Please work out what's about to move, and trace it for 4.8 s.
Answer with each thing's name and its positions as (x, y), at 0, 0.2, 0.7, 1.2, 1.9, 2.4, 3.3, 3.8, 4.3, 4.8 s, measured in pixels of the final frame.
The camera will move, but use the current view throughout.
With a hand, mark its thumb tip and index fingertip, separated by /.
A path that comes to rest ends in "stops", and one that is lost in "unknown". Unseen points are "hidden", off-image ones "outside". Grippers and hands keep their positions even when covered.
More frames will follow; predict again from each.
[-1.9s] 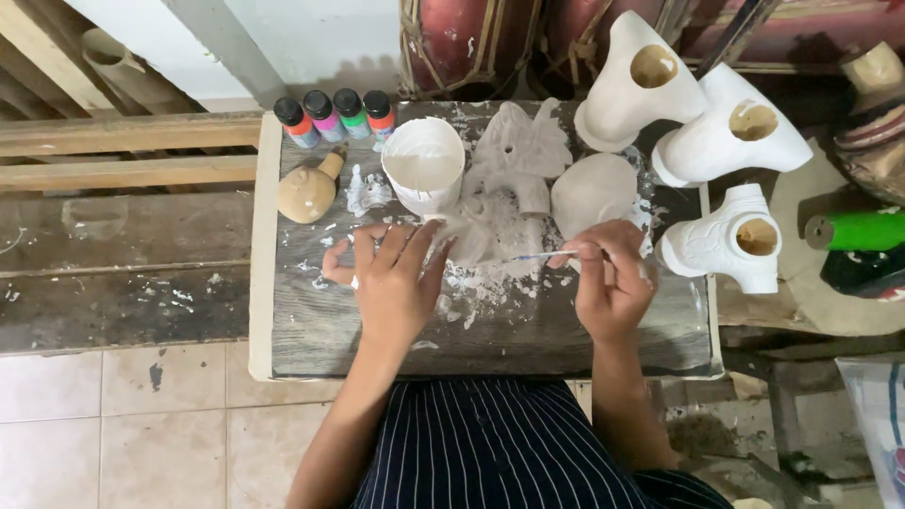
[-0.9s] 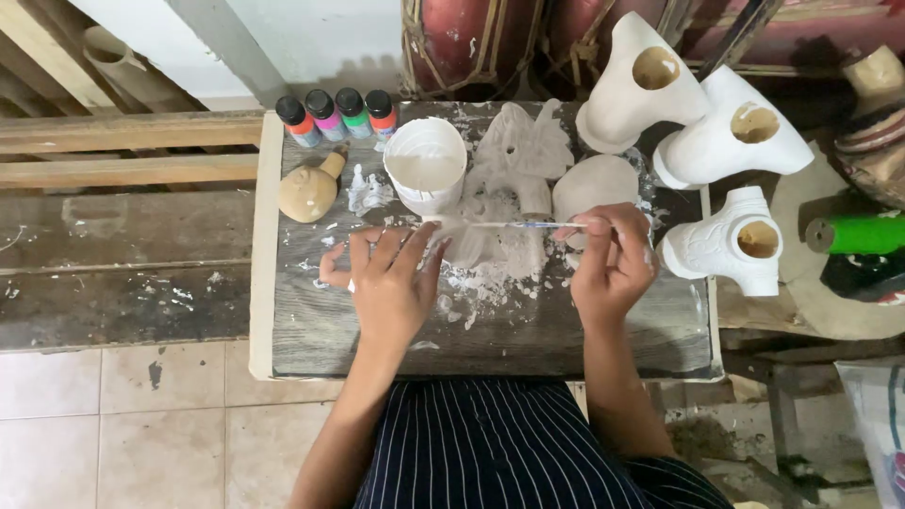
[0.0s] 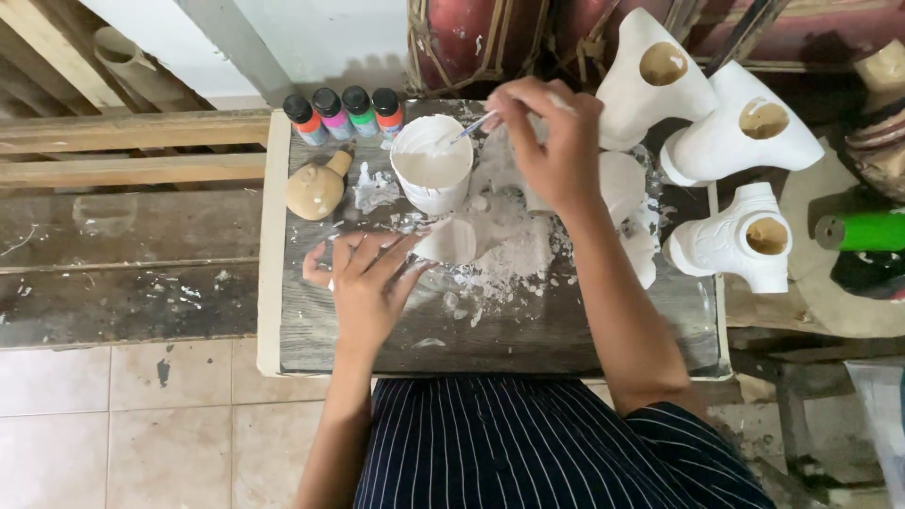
thin paintbrush: (478, 123) (438, 140) (461, 126) (506, 220) (504, 228) (499, 232) (513, 233) (523, 229) (518, 239) (525, 244)
right hand: (499, 93)/(489, 101) (438, 126)/(431, 139) (483, 95)/(472, 103) (567, 204)/(547, 211) (565, 221)/(546, 223) (548, 224)/(531, 226) (566, 225)/(548, 230) (568, 225)/(550, 232) (555, 237)/(539, 243) (561, 243)/(547, 245)

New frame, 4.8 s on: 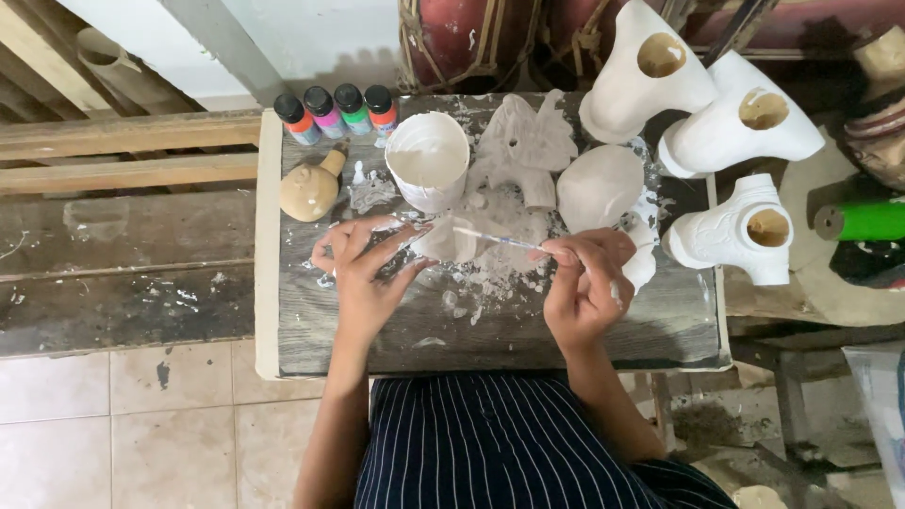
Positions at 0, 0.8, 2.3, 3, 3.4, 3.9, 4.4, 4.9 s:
thin paintbrush: (520, 245) (522, 255) (420, 126) (486, 237) (490, 242) (500, 249) (494, 250) (507, 249)
white carved puppet head with pointed crest: (454, 240) (455, 236) (436, 234) (439, 227) (439, 226) (446, 223) stops
left hand: (426, 256)/(418, 230) (426, 257)/(416, 232) (412, 253)/(401, 220) (416, 248)/(404, 214) stops
right hand: (557, 244)/(543, 245) (557, 249)/(541, 258) (419, 119)/(421, 127) (554, 233)/(529, 244) (555, 245)/(530, 251) (554, 252)/(530, 259) (556, 252)/(532, 257) (568, 252)/(544, 253)

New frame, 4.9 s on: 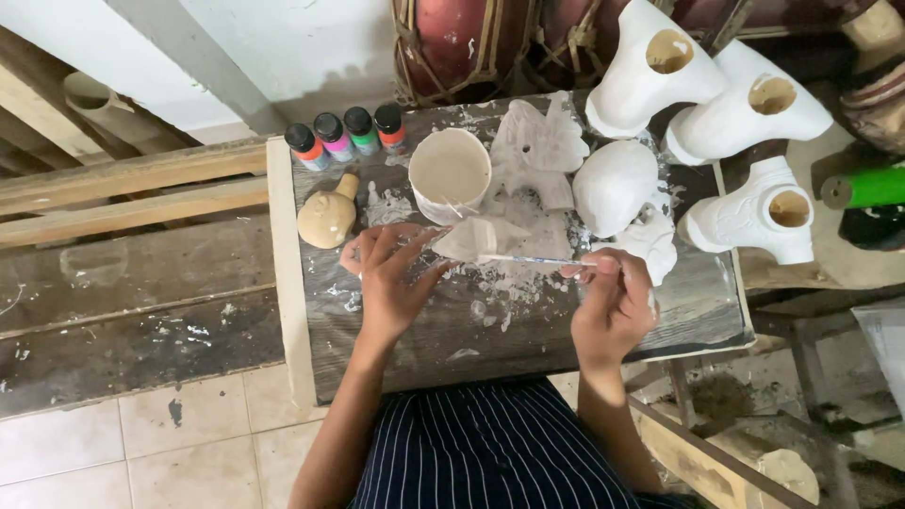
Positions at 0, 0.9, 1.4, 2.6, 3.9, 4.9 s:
thin paintbrush: (544, 260) (551, 259) (543, 230) (549, 258) (560, 258) (545, 229)
left hand: (449, 262)/(437, 230) (455, 261)/(441, 229) (462, 262)/(448, 229) (470, 260)/(455, 230) (469, 264)/(459, 236) (465, 268)/(447, 241)
right hand: (606, 257)/(581, 260) (610, 253)/(585, 262) (621, 235)/(599, 243) (612, 256)/(588, 261) (623, 252)/(597, 259) (591, 222)/(575, 232)

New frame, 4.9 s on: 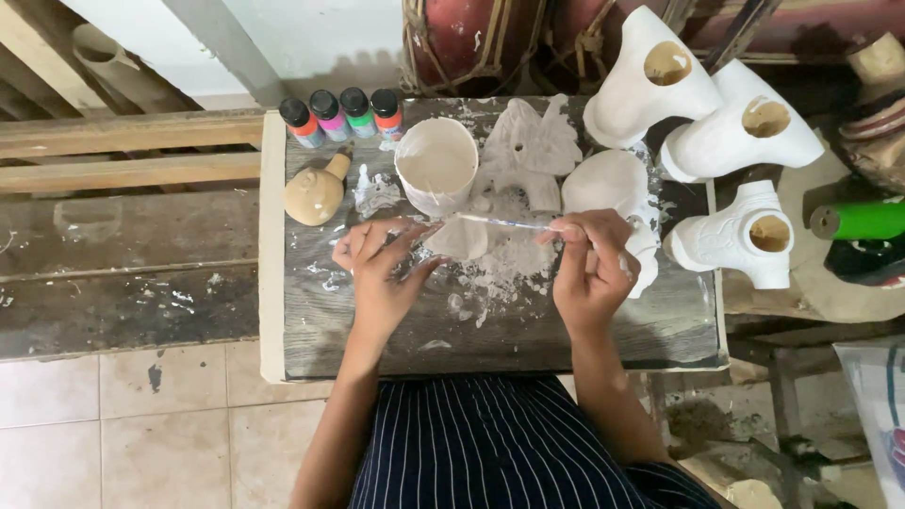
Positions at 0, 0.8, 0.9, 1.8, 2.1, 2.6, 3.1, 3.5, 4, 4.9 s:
thin paintbrush: (523, 225) (450, 153) (455, 151) (529, 240) (532, 246) (528, 258) (520, 265) (523, 263) (523, 271) (521, 255)
white carved puppet head with pointed crest: (461, 238) (440, 245) (441, 244) (438, 233) stops
left hand: (444, 257)/(428, 228) (408, 268)/(398, 239) (409, 268)/(398, 241) (410, 257)/(396, 229) stops
right hand: (569, 222)/(553, 230) (456, 142)/(455, 143) (460, 142)/(460, 136) (584, 231)/(564, 242) (589, 242)/(569, 248) (582, 252)/(563, 262) (569, 265)/(551, 265) (568, 265)/(550, 267) (559, 269)/(539, 269) (580, 252)/(557, 259)

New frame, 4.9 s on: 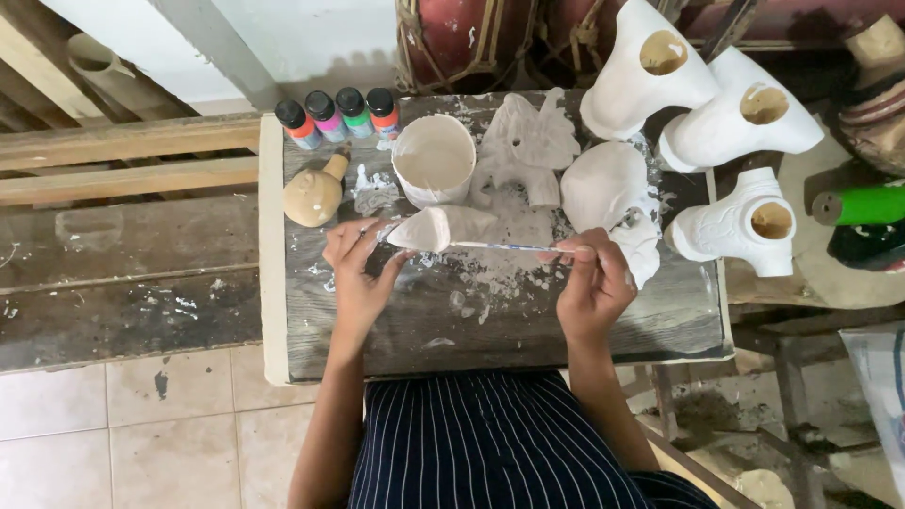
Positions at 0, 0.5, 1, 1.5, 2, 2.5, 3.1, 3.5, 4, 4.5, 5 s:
thin paintbrush: (520, 247) (529, 233) (538, 235) (536, 241) (538, 242) (537, 244) (531, 246) (520, 233) (520, 251) (532, 224) (551, 223)
right hand: (579, 242)/(556, 250) (588, 228)/(569, 234) (593, 231)/(574, 237) (585, 234)/(565, 241) (591, 235)/(571, 247) (579, 240)/(564, 250) (565, 247)/(547, 252) (565, 240)/(545, 245) (579, 252)/(557, 256) (589, 227)/(567, 234) (611, 223)/(589, 223)

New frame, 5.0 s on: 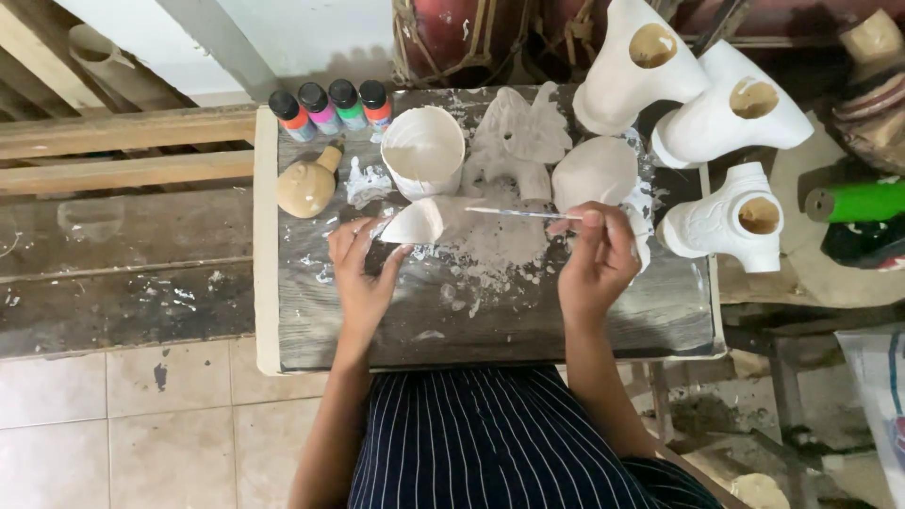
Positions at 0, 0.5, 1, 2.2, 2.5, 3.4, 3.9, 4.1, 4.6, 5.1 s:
thin paintbrush: (534, 213) (575, 220) (605, 230) (567, 231) (562, 233) (528, 232) (508, 228) (497, 223) (421, 149) (470, 175)
white carved puppet head with pointed crest: (427, 221) (435, 223) (440, 230) (377, 247) (370, 243) (350, 245) (336, 252) (336, 252) (334, 247) (329, 243)
left hand: (407, 247)/(386, 223) (442, 252)/(405, 209) (445, 252)/(407, 213) (387, 270)/(330, 242) (378, 255)/(317, 236) (375, 274)/(276, 252) (244, 271)/(208, 234) (296, 261)/(231, 238) (326, 261)/(235, 221) (341, 276)/(277, 217)
right hand: (594, 214)/(573, 214) (659, 215)/(637, 225) (688, 225)/(667, 234) (647, 214)/(632, 226) (643, 215)/(627, 229) (601, 212)/(585, 224) (576, 211)/(561, 220) (565, 209)/(547, 219) (430, 128)/(430, 129) (553, 196)/(542, 198)

